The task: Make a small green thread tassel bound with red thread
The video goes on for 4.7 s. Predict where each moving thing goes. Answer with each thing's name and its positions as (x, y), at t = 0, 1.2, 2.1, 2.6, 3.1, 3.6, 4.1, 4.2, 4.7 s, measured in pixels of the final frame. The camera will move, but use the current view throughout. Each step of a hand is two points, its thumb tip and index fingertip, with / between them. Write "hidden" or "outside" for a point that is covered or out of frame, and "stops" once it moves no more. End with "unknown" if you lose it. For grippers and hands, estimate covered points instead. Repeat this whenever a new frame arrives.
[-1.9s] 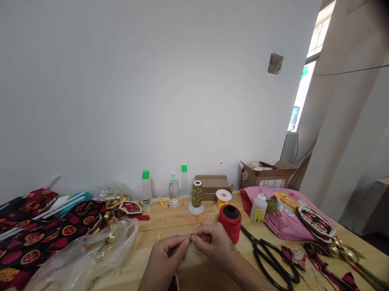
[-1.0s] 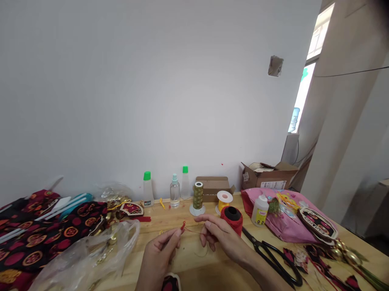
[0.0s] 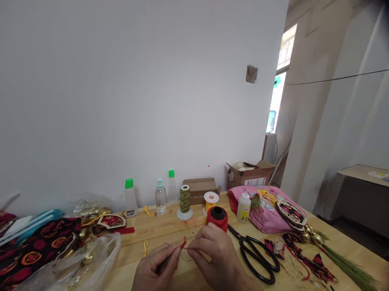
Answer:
small green tassel with red binding: (182, 245) hidden hidden (172, 239) (177, 241) (184, 255) (181, 245) (179, 243) (183, 252)
black scissors: (252, 251) (253, 249) (215, 254) (243, 268) (248, 264) stops
right hand: (192, 249)/(189, 255) (267, 257)/(256, 245) (218, 265)/(213, 246) (256, 272)/(236, 261) (181, 248)/(178, 255) (183, 246)/(190, 256) (182, 243)/(183, 251) (183, 241)/(181, 249) (184, 249)/(186, 256)

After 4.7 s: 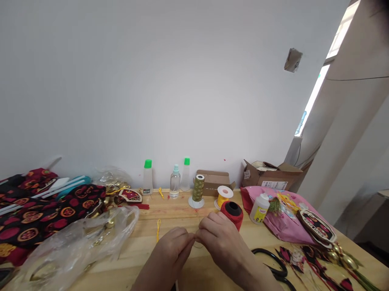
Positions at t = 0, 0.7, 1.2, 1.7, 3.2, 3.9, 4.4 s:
small green tassel with red binding: (195, 238) (196, 241) (194, 233) (194, 228) (196, 228) (195, 239) (194, 238)
left hand: (194, 239)/(196, 250) (195, 240)/(191, 259) (194, 231)/(191, 252) (192, 234)/(192, 247) (196, 235)/(201, 232) (192, 235)/(191, 236) (190, 234)/(190, 238)
right hand: (197, 235)/(198, 241) (195, 236)/(194, 244) (196, 230)/(193, 238) (195, 229)/(192, 235) (197, 228)/(197, 237) (196, 227)/(197, 236) (195, 232)/(193, 239)

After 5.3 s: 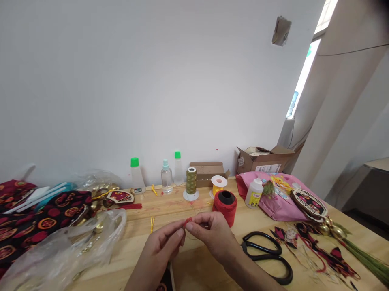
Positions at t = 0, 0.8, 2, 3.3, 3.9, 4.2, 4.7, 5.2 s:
left hand: (186, 227)/(193, 222) (184, 231)/(189, 240) (183, 227)/(189, 239) (189, 229)/(191, 244) (189, 229)/(188, 249) (186, 228)/(186, 245) (184, 227)/(185, 241) (183, 225)/(183, 244)
right hand: (185, 225)/(187, 234) (185, 229)/(183, 236) (188, 226)/(185, 229) (192, 225)/(196, 238) (192, 227)/(197, 240) (194, 225)/(192, 230) (191, 225)/(186, 226) (188, 225)/(184, 226)

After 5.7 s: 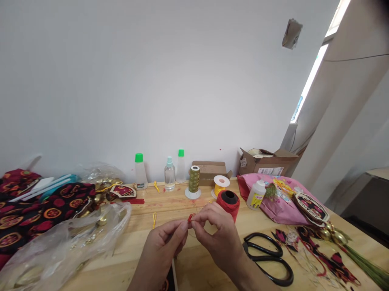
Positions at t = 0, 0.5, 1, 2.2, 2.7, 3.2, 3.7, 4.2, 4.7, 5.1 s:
left hand: (189, 223)/(187, 242) (191, 225)/(190, 243) (189, 222)/(189, 241) (190, 226)/(195, 232) (189, 224)/(196, 228) (190, 223)/(190, 239) (188, 220)/(185, 242) (190, 222)/(185, 245) (185, 221)/(186, 240) (188, 221)/(184, 243)
right hand: (195, 221)/(192, 227) (197, 220)/(193, 228) (195, 220)/(192, 224) (193, 220)/(193, 225) (192, 224)/(190, 226) (195, 221)/(193, 223) (190, 226)/(185, 220) (191, 224)/(189, 228) (192, 222)/(190, 224) (191, 225)/(188, 222)

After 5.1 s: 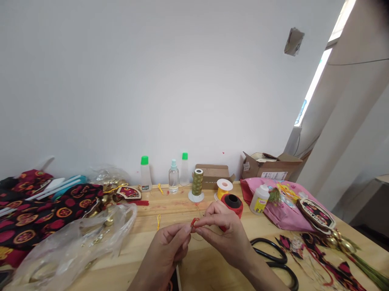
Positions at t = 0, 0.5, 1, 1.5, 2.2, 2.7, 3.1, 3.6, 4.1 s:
right hand: (196, 228)/(192, 224) (197, 228)/(195, 232) (204, 226)/(200, 228) (204, 224)/(205, 235) (203, 222)/(205, 235) (203, 222)/(204, 236) (204, 222)/(203, 236) (203, 223)/(203, 238) (203, 227)/(198, 226)

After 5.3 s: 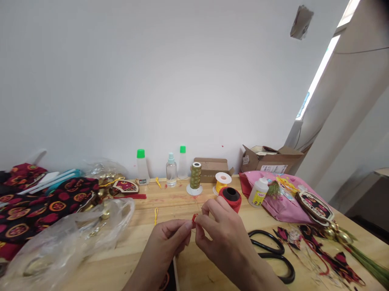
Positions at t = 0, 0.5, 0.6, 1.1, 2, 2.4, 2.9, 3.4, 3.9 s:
left hand: (194, 221)/(183, 244) (193, 220)/(182, 245) (193, 220)/(183, 245) (193, 221)/(182, 244) (191, 219)/(181, 242) (190, 219)/(185, 239) (190, 218)/(189, 237) (193, 221)/(192, 240) (191, 222)/(192, 236)
right hand: (201, 220)/(199, 228) (201, 219)/(199, 228) (200, 219)/(199, 228) (199, 219)/(200, 228) (198, 219)/(194, 223) (196, 223)/(192, 231) (199, 220)/(193, 220) (198, 221)/(193, 225) (197, 225)/(195, 227)

